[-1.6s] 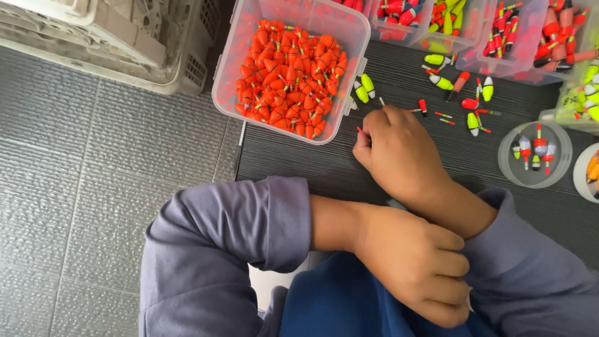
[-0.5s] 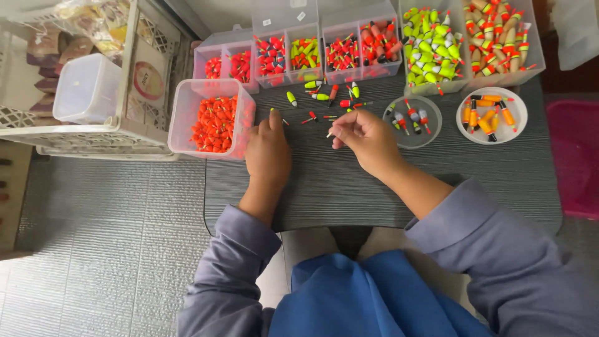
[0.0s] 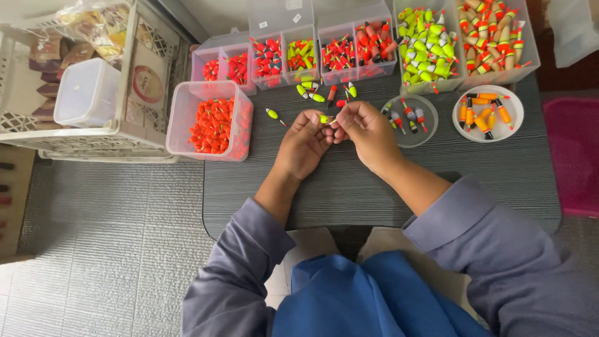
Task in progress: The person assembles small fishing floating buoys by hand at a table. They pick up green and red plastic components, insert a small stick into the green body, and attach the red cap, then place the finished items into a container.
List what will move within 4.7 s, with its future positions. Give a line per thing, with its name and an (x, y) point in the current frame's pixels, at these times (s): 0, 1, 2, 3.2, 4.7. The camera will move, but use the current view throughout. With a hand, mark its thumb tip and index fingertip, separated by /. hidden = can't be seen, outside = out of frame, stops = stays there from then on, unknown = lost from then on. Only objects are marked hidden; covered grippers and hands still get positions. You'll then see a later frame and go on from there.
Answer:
neon green float body with white tip: (325, 119) (328, 123) (325, 128) (326, 128) (309, 126)
left hand: (316, 119)/(322, 116) (322, 123)/(321, 122) (330, 130)/(331, 128) (328, 132)/(321, 125) (308, 126)/(316, 131)
right hand: (340, 115)/(339, 116) (336, 115)/(337, 120) (337, 117)/(338, 125) (338, 112)/(346, 136) (506, 26)/(495, 29)

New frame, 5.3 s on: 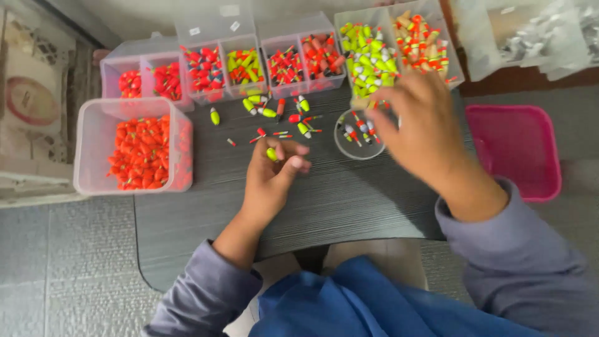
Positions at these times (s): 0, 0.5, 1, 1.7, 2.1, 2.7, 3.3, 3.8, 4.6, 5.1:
neon green float body with white tip: (272, 154) (280, 162) (303, 181) (319, 208) (319, 203) (316, 207) (319, 205) (319, 201) (303, 190) (303, 188)
thin white stick with red tip: hidden hidden hidden (336, 203) (361, 165) (335, 179) (329, 185) (330, 187) (332, 191) (330, 186)
tan float with yellow band and red cap: hidden (304, 174) (314, 181) (326, 222) (334, 210) (336, 215) (336, 213) (335, 206) (323, 192) (323, 186)
thin white and yellow stick with red tip: hidden (315, 172) hidden hidden (362, 187) (329, 198) hidden hidden (312, 181) (312, 177)
left hand: (299, 157)/(282, 159) (299, 162)/(294, 166) (318, 181)/(323, 176) (322, 213)/(326, 236) (328, 214)/(344, 215) (327, 214)/(344, 215) (328, 215)/(338, 221) (329, 208)/(329, 215) (315, 193)/(326, 201) (316, 191)/(323, 199)
right hand: (369, 111)/(378, 100) (313, 176)/(318, 169) (316, 170)/(329, 181) (331, 219)/(339, 218) (380, 182)/(373, 190) (335, 194)/(337, 192) (323, 200)/(338, 200) (323, 190)/(350, 199) (346, 186)/(336, 186) (345, 178)/(334, 181)

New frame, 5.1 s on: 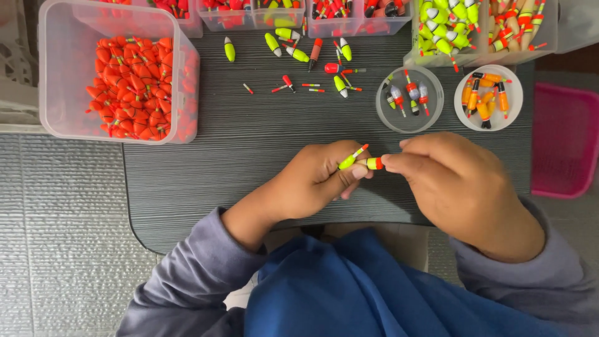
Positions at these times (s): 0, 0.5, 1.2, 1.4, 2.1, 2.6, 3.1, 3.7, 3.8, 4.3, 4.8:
neon green float body with white tip: (346, 163) (342, 158) (339, 154) (338, 147) (336, 134) (335, 131) (346, 131) (356, 141) (364, 126) hidden hidden
thin white stick with red tip: (386, 167) (383, 160) hidden hidden (371, 120) (522, 24) hidden hidden hidden hidden hidden
tan float with yellow band and red cap: (372, 164) (369, 161) (364, 152) (360, 139) (356, 124) hidden hidden hidden hidden hidden hidden
thin white and yellow stick with red tip: (360, 151) (354, 147) (349, 142) (349, 135) (344, 122) (340, 117) (353, 119) (369, 138) (389, 123) hidden hidden
left hand: (365, 170)/(368, 179) (360, 166)/(369, 174) (356, 158)/(361, 167) (354, 148)/(361, 144) (353, 135)/(357, 116) (351, 133)/(352, 125) (348, 140)/(355, 139) (363, 150)/(354, 134) (358, 141)/(346, 122) (282, 97)/(285, 87) (246, 90)/(250, 80)
right hand: (403, 159)/(387, 160) (393, 157)/(388, 154) (382, 146)/(383, 151) (376, 127)/(374, 137) (361, 126)/(378, 103) (503, 33)/(534, 16) (544, 39)/(539, 24) (371, 133)/(368, 130) (386, 117)/(386, 111) (483, 20)/(481, 17) (359, 88)/(358, 83)

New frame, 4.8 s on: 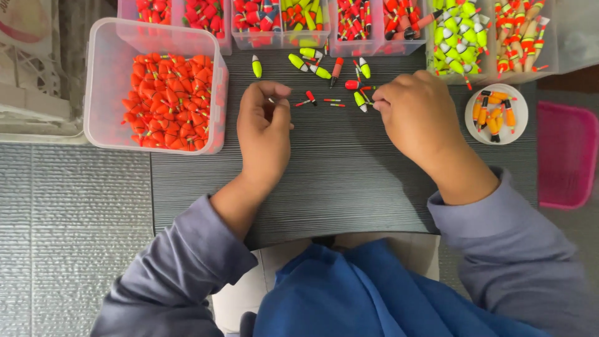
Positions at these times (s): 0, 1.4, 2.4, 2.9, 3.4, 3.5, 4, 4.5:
neon green float body with white tip: (360, 101) (362, 116) (363, 119) (360, 134) (369, 149) (370, 151) (367, 139) (486, 40)
thin white and yellow stick with red tip: (371, 103) (393, 102) (377, 115) hidden hidden hidden hidden hidden
left hand: (280, 106)/(286, 96) (360, 116)/(364, 106) (359, 121)/(359, 111) (358, 137)/(355, 129) (363, 148)/(370, 150) (363, 149)/(371, 153) (362, 136)/(368, 130) (336, 125)/(350, 121)
right hand: (381, 104)/(380, 100) (396, 100)/(400, 98) (385, 112)/(382, 113) (375, 122)/(377, 126) (375, 134)/(376, 158) (374, 135)/(375, 162) (376, 127)/(378, 127) (497, 40)/(505, 40)

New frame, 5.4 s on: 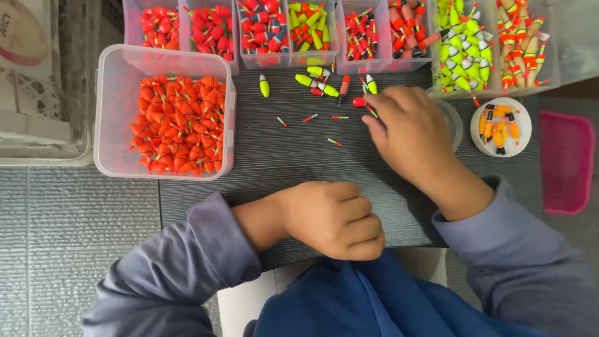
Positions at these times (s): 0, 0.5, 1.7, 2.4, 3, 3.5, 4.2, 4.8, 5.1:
round red float with dark base: (359, 102) (365, 129) (357, 144) (358, 143) (361, 141) (358, 144) (351, 122) (350, 116) (341, 107)
thin white and yellow stick with red tip: (340, 117) hidden (377, 141) (366, 139) (377, 134) (365, 139) (361, 120) (361, 114) (359, 103)
left hand: (383, 233)/(372, 239) (359, 138)/(351, 105) (353, 138)/(359, 127) (359, 146)/(357, 136) (362, 147)/(354, 144) (359, 149)/(352, 147) (344, 126)/(349, 117) (337, 124)/(347, 109) (335, 118)/(341, 101)
right hand: (370, 114)/(372, 100) (358, 132)/(363, 113) (384, 136)/(383, 129) (375, 135)/(377, 132) (387, 128)/(391, 125) (371, 132)/(372, 133) (366, 116)/(368, 120) (364, 114)/(365, 118) (343, 114)/(347, 100)

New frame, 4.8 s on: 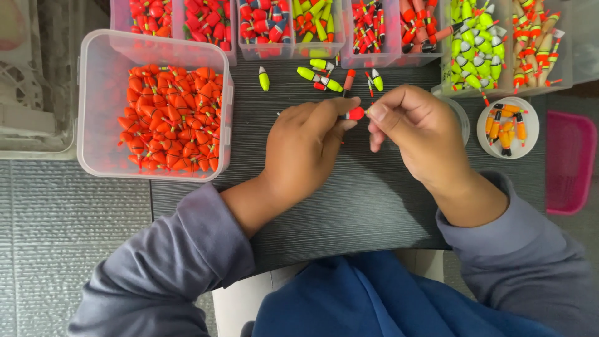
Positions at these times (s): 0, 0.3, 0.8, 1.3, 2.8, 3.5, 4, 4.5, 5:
round red float with dark base: (355, 113) (345, 104) hidden hidden hidden hidden hidden hidden hidden
neon green float body with white tip: (332, 84) (332, 84) (332, 84) (332, 84) hidden (360, 132) (370, 142) (374, 148) (376, 147)
thin white stick with red tip: hidden hidden hidden hidden hidden (403, 136) (392, 150) (391, 149) (390, 144)
left hand: (342, 122)/(353, 106) (340, 116)/(347, 97) (367, 199)/(391, 190) (377, 226)/(383, 227) (320, 106)/(323, 88) (366, 136)/(370, 123) (366, 140)/(370, 124) (369, 144)/(375, 140) (373, 147)/(372, 142)
right hand: (371, 112)/(372, 116) (349, 112)/(354, 97) (299, 27)/outside (378, 95)/(380, 78) (354, 106)/(356, 100) (399, 142)/(396, 134) (397, 148)/(394, 144) (397, 142)/(395, 143) (392, 139)/(391, 142)

